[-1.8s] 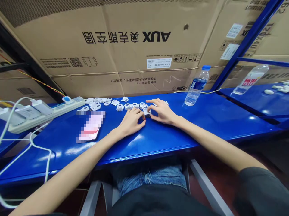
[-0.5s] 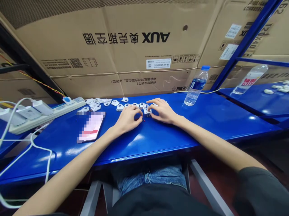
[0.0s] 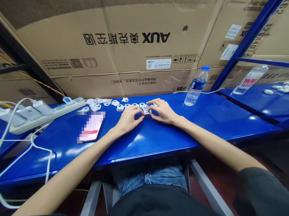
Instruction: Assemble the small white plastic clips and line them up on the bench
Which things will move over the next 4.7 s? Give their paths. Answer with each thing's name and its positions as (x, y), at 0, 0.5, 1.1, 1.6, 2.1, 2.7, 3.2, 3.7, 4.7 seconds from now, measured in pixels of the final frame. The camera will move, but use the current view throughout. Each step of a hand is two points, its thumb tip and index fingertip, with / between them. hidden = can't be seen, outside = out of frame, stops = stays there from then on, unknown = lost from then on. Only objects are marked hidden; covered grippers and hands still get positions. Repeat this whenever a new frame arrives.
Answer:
white plastic clip: (146, 110) (146, 111) (145, 112) (147, 103) (149, 105) hidden hidden hidden hidden
left hand: (143, 116)/(144, 116) (143, 112)/(143, 113) (143, 112)/(142, 113) (138, 113)/(140, 114) (137, 118)/(139, 117) (137, 118)/(138, 119) (137, 117)/(138, 118) (139, 118)/(141, 119) (144, 115)/(141, 120)
right hand: (151, 113)/(148, 112) (150, 113)/(147, 113) (148, 115)/(146, 114) (152, 107)/(150, 106) (153, 107)/(152, 105) (148, 110)/(146, 104) (143, 111)/(142, 107) (145, 114)/(142, 110) (146, 115)/(143, 112)

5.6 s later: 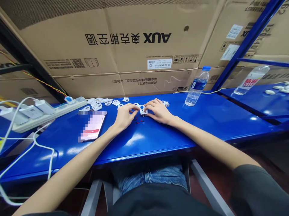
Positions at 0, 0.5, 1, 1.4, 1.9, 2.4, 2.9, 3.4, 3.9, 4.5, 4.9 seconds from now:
left hand: (138, 110)/(140, 110) (141, 111)/(139, 111) (140, 110)/(139, 111) (140, 111)/(140, 111) (136, 112)/(138, 111) (135, 114)/(135, 116) (134, 117)/(136, 117) (140, 118)/(138, 118) (133, 119)/(134, 118) stops
right hand: (147, 114)/(144, 112) (147, 113)/(144, 112) (147, 113)/(143, 112) (146, 113)/(143, 111) (146, 108)/(145, 106) (147, 107)/(146, 106) (147, 107)/(145, 106) (141, 108)/(139, 104) (136, 109)/(136, 107) (140, 107)/(139, 106) (143, 107)/(141, 106)

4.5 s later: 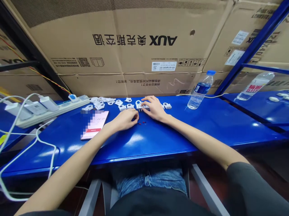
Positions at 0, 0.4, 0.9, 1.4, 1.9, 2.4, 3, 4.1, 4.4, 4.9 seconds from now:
left hand: (137, 118)/(137, 120) (137, 119)/(138, 119) (137, 117)/(137, 119) (137, 105)/(137, 105) (138, 104)/(135, 103) (137, 103)/(135, 103) (136, 101)/(134, 102) (131, 105)/(132, 105) (144, 125)/(144, 121) (139, 126)/(140, 123)

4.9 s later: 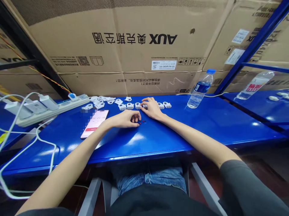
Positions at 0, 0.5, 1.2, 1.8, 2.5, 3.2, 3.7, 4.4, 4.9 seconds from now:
white plastic clip: (130, 106) (130, 106) (128, 104) (138, 99) (138, 103) (137, 103) (138, 102) (130, 104) (130, 106)
left hand: (139, 125)/(140, 122) (137, 123)/(139, 123) (138, 117)/(138, 117) (135, 104)/(136, 104) (135, 103)/(135, 103) (135, 103)/(137, 103) (135, 107)/(136, 105) (119, 108)/(118, 106) (119, 108)/(119, 108)
right hand: (141, 107)/(140, 106) (142, 107)/(140, 105) (133, 109)/(130, 105) (142, 102)/(140, 101) (142, 107)/(139, 106) (141, 106)/(139, 105) (142, 106)/(140, 104) (133, 105)/(132, 104) (132, 107)/(132, 106)

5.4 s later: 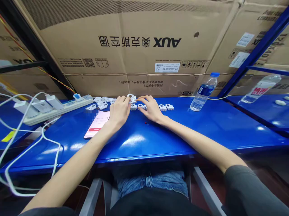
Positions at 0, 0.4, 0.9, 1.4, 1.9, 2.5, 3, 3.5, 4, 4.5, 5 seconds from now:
white plastic clip: (131, 98) (142, 104) (146, 102) (146, 102) (145, 104) (145, 105) (143, 105) (143, 106) (142, 105) (142, 105) (129, 102)
left hand: (130, 103)/(130, 102) (140, 109)/(140, 108) (146, 121)/(147, 119) (145, 121)/(147, 123) (141, 115)/(143, 115) (142, 111)/(144, 111) (141, 106)/(142, 106) (141, 106)/(141, 107) (139, 105)/(141, 104) (141, 110)/(142, 108) (127, 104)/(127, 103)
right hand: (139, 107)/(135, 100) (147, 110)/(146, 107) (150, 107)/(149, 106) (150, 107)/(149, 105) (149, 108)/(149, 107) (149, 109)/(149, 108) (147, 109)/(146, 108) (147, 109)/(144, 108) (146, 108)/(144, 107) (147, 108)/(145, 108) (148, 108)/(147, 107)

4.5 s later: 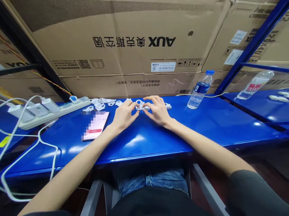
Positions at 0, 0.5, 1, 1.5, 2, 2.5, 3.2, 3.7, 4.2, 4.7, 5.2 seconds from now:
white plastic clip: (140, 105) (126, 102) (123, 108) stops
left hand: (138, 110)/(139, 108) (124, 104)/(124, 104) (119, 109)/(120, 109) (129, 109)/(128, 103) (133, 122)/(126, 110) (138, 133)/(134, 123) (117, 122)/(125, 115) (123, 121)/(128, 114) (146, 126)/(141, 114) (148, 133)/(143, 121) (145, 131)/(144, 119)
right hand: (144, 108)/(143, 107) (146, 108)/(144, 107) (145, 110)/(144, 109) (146, 110)/(143, 106) (144, 125)/(145, 113) (146, 130)/(151, 119) (172, 119)/(168, 104) (174, 118)/(162, 108) (149, 124)/(150, 112) (152, 132)/(153, 120) (172, 107)/(168, 99)

